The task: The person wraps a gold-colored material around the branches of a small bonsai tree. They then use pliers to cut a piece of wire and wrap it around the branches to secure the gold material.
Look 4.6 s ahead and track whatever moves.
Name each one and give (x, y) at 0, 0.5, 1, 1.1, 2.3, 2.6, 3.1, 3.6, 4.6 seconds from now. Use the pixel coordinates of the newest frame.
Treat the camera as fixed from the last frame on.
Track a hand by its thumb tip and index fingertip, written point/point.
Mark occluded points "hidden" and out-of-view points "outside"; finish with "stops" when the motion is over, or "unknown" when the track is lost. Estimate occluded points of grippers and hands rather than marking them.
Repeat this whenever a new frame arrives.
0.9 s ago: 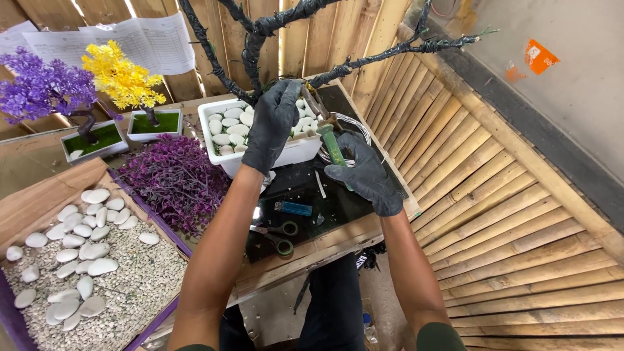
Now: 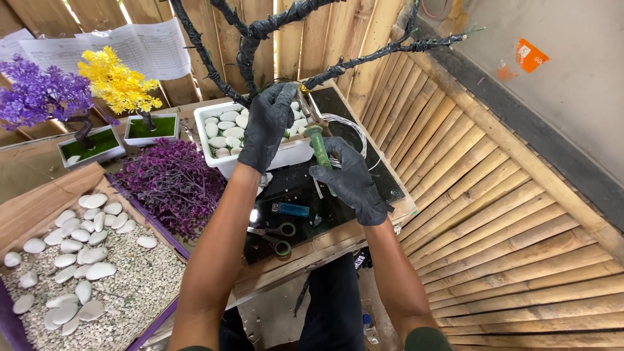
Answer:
green-handled pliers: (316, 137) (317, 138) (318, 138) (323, 142) (366, 163) (363, 166) (379, 165) (387, 176) (361, 169)
left hand: (294, 84)/(301, 101) (296, 84)/(300, 102) (291, 83)/(303, 95) (286, 85)/(298, 89) (294, 97)/(291, 81) (294, 99)/(291, 89) (285, 111)/(278, 92) (275, 206)/(266, 198) (248, 241)/(254, 234)
right hand: (304, 170)/(314, 154) (305, 169)/(313, 155) (309, 173)/(316, 151) (316, 175)/(322, 155) (355, 191)/(368, 180) (357, 191)/(365, 184) (365, 190)/(375, 184) (380, 194)/(390, 191) (361, 180)/(359, 198)

